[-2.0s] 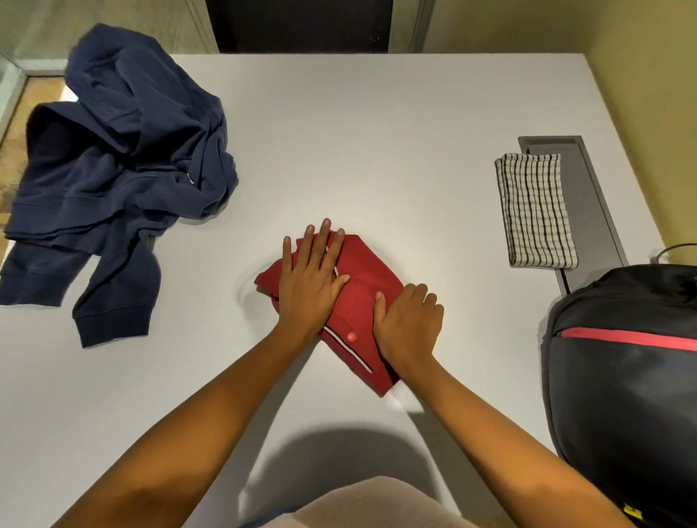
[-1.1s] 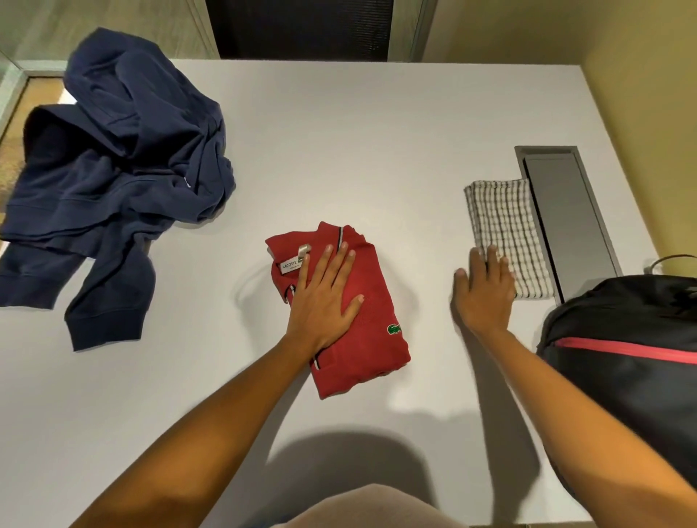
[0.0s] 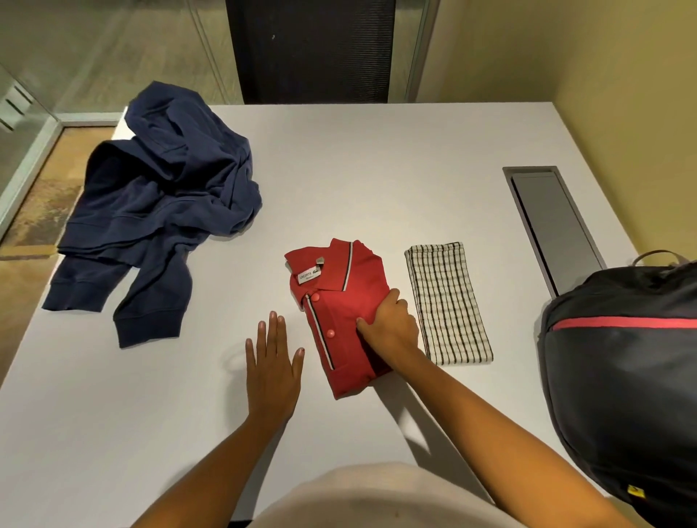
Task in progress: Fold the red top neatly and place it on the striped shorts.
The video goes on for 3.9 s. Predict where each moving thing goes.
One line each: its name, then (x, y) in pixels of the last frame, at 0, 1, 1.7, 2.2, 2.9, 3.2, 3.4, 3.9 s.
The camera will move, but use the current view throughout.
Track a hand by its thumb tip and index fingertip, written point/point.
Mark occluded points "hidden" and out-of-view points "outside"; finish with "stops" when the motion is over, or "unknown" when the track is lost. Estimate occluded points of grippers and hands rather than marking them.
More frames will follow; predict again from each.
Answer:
red polo shirt: (346, 314) (447, 293) (453, 290) (453, 285) (457, 286) stops
left hand: (299, 347)/(276, 323) (296, 349)/(275, 323) (297, 349)/(276, 323) (390, 376)/(391, 338) (408, 387)/(419, 359) (411, 372)/(415, 360) (432, 351)/(439, 331) (430, 352)/(442, 331)
right hand: (358, 319)/(388, 300) (474, 301)/(498, 279) (422, 291)/(432, 260) (439, 356)/(453, 313) (445, 354)/(451, 331) (469, 343)/(474, 319) (483, 331)/(502, 317) (462, 302)/(461, 279)

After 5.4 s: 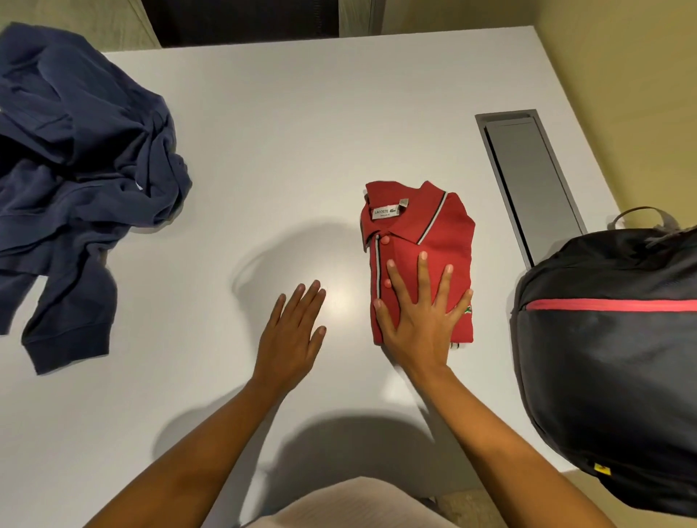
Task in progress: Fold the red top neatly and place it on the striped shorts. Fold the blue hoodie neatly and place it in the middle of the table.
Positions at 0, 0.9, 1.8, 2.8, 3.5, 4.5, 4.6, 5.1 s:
red polo shirt: (420, 265) (478, 160) stops
black-and-white striped shorts: hidden (509, 227) (486, 228) stops
navy blue hoodie: (78, 174) (78, 174) (78, 174) (69, 169) (80, 166) (156, 191) (162, 197) (196, 239)
left hand: (321, 323)/(319, 292) (320, 323)/(318, 289) (140, 351)/(100, 334) (151, 406)/(171, 388) (118, 274)/(101, 250) (189, 301)/(161, 277) (200, 320)/(175, 296) (180, 392)/(179, 392)
right hand: (384, 296)/(400, 259) (447, 193)/(459, 167) (297, 346)/(292, 313) (258, 334)/(237, 328) (257, 278)/(238, 263) (318, 242)/(306, 213) (331, 259)/(319, 229) (381, 327)/(373, 328)

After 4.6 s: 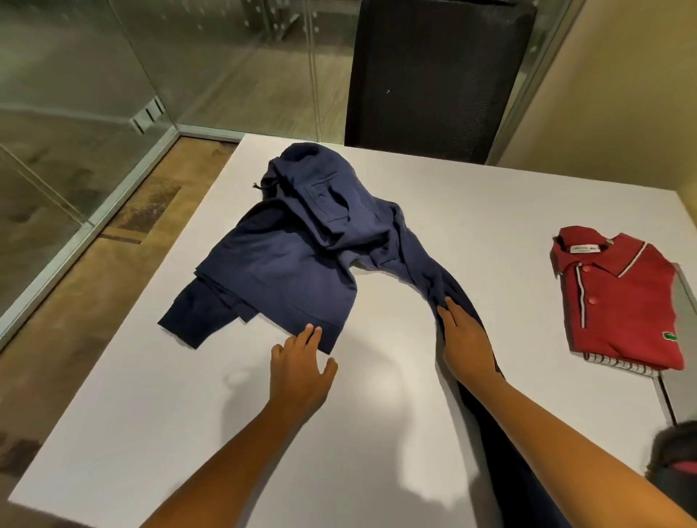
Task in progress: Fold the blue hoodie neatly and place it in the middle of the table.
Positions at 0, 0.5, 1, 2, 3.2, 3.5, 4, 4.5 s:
navy blue hoodie: (310, 246) (329, 286) (327, 289) (333, 336) (348, 302) (354, 305) (394, 333) (392, 329)
left hand: (334, 359)/(317, 330) (308, 418)/(302, 418) (283, 398)/(286, 374) (279, 354)/(264, 330) (225, 323)/(219, 314) (222, 327)/(213, 319) (254, 338)/(238, 314) (310, 278)/(315, 272)
right hand: (452, 343)/(448, 313) (494, 428)/(490, 427) (464, 413)/(453, 371) (343, 351)/(340, 302) (316, 414)/(320, 385) (388, 433)/(379, 409) (476, 465)/(463, 441) (421, 439)/(408, 389)

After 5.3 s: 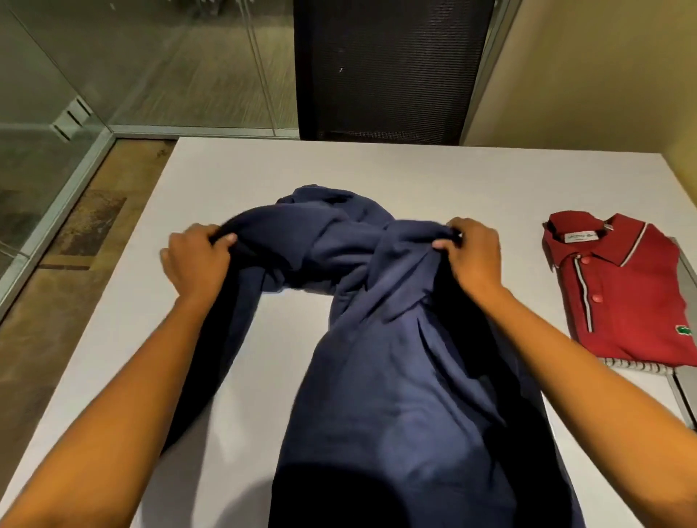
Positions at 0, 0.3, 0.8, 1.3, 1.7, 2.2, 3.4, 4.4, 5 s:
navy blue hoodie: (392, 337) (392, 323) (376, 338) (361, 392) (361, 420) (369, 367) (361, 291) (388, 347) (395, 352)
left hand: (222, 234)/(217, 233) (252, 219)/(242, 201) (315, 327)/(312, 323) (298, 432)/(289, 430) (287, 390)/(277, 368) (302, 308)/(290, 288) (296, 288)/(279, 266) (290, 453)/(312, 445) (304, 476)/(305, 465)
right hand: (443, 243)/(442, 239) (457, 232)/(454, 229) (411, 391)/(404, 350) (440, 500)/(432, 461) (435, 398)/(432, 370) (434, 308)/(441, 283) (390, 314)/(396, 285) (509, 494)/(492, 459) outside/(393, 478)

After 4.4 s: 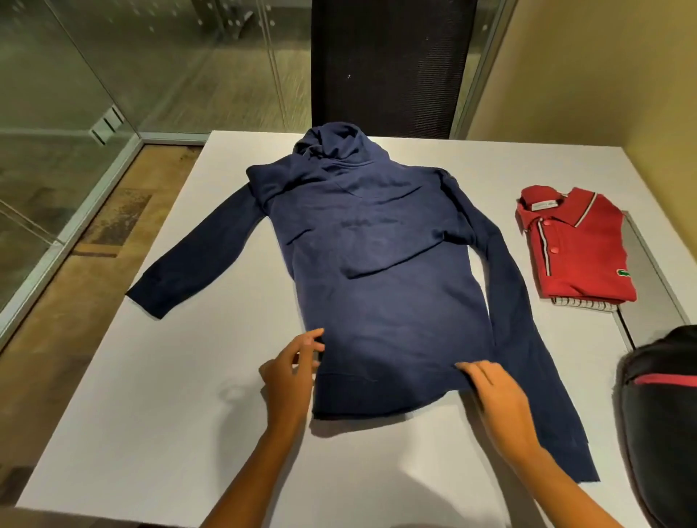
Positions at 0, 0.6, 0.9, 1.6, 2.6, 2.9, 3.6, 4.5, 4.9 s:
navy blue hoodie: (381, 272) (384, 276) (382, 272) (384, 254) (374, 283) stops
left hand: (305, 338)/(322, 338) (314, 373)/(315, 369) (346, 372)/(339, 358) (415, 361)/(377, 361) (243, 420)/(225, 406) (220, 397)/(213, 404) (235, 383)/(238, 410) (234, 364)/(241, 393) (198, 391)/(197, 401)
right hand: (478, 394)/(463, 364) (387, 431)/(385, 377) (423, 367)/(418, 341) (425, 328)/(424, 311) (452, 380)/(452, 365) (470, 390)/(468, 370) (421, 381)/(410, 359) (435, 385)/(432, 363) (466, 412)/(449, 373)

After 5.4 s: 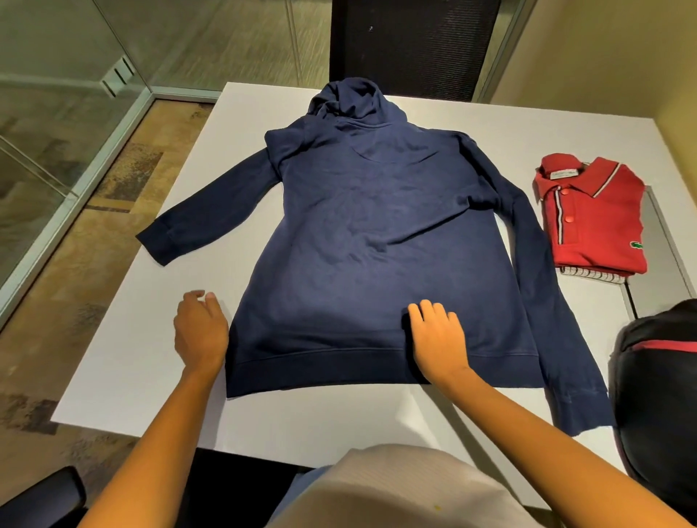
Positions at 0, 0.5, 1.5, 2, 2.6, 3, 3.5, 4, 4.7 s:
navy blue hoodie: (387, 248) (387, 248) (380, 229) (373, 231) (375, 237) (378, 238) (371, 236) stops
left hand: (206, 297)/(198, 297) (247, 225)/(237, 216) (248, 169)/(235, 158) (233, 169)/(212, 162) (279, 238)/(265, 221) (233, 212)/(222, 206) (177, 172)/(166, 187) (248, 188)/(258, 175) (253, 156)/(251, 158)
right hand: (429, 341)/(420, 327) (346, 275)/(339, 252) (347, 209)/(345, 190) (346, 209)/(345, 189) (345, 232)/(343, 211) (311, 214)/(317, 205) (304, 227)/(306, 205) (313, 216)/(311, 200) (321, 191)/(315, 175)

